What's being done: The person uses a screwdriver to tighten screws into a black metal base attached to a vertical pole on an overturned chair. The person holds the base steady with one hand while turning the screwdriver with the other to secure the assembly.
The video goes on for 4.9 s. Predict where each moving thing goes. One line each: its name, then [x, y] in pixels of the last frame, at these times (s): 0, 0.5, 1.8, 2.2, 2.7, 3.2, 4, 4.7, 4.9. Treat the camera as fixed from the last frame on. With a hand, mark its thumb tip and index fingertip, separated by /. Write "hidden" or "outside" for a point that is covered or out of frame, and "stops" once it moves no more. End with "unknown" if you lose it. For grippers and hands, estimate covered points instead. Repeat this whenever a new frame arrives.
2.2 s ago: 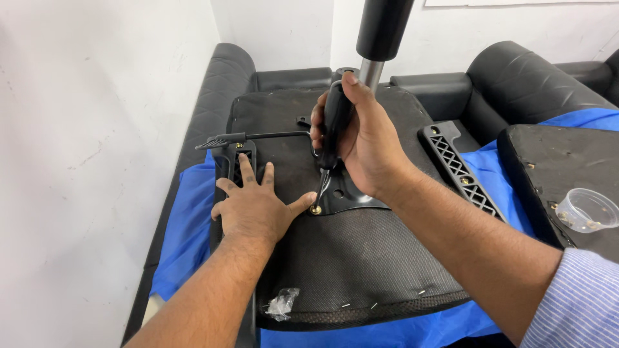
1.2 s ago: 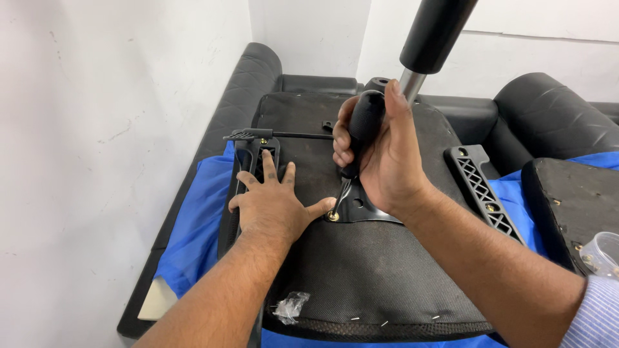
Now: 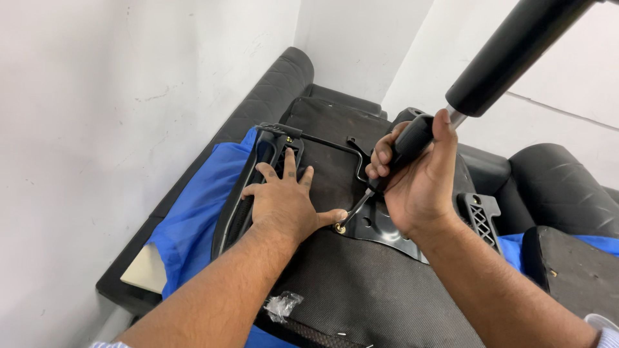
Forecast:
right hand: [447, 113]/[398, 143] [462, 112]/[397, 135] [459, 118]/[414, 142] [452, 118]/[404, 137] [456, 115]/[407, 140] [452, 119]/[399, 142] [454, 121]/[405, 143] [459, 119]/[406, 143] [465, 120]/[406, 143]

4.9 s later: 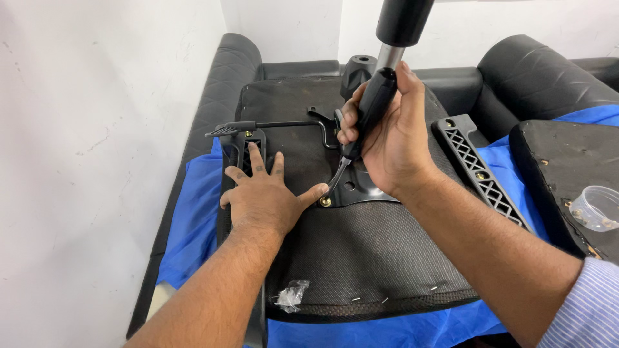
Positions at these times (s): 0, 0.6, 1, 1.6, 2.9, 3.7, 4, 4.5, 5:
black-handled screwdriver: [362, 130] [354, 128] [354, 127] [357, 127] [344, 128] [346, 129] [350, 129] [355, 128] [348, 128]
right hand: [410, 62]/[362, 104] [400, 59]/[345, 101] [394, 62]/[347, 105] [400, 57]/[351, 102] [378, 53]/[340, 99] [383, 54]/[340, 98] [390, 58]/[343, 97] [394, 55]/[347, 96] [382, 56]/[347, 100]

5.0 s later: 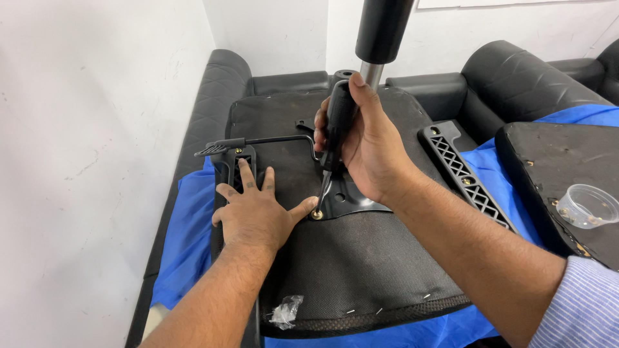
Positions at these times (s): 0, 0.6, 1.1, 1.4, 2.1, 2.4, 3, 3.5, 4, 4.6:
black-handled screwdriver: [333, 143] [338, 142] [338, 144] [334, 143] [340, 143] [332, 148] [339, 144] [346, 144] [341, 144] [337, 143]
right hand: [360, 74]/[332, 116] [367, 77]/[339, 110] [366, 76]/[336, 113] [357, 75]/[330, 107] [367, 76]/[340, 113] [358, 82]/[328, 117] [371, 75]/[332, 112] [383, 77]/[344, 117] [379, 76]/[333, 118] [372, 76]/[329, 115]

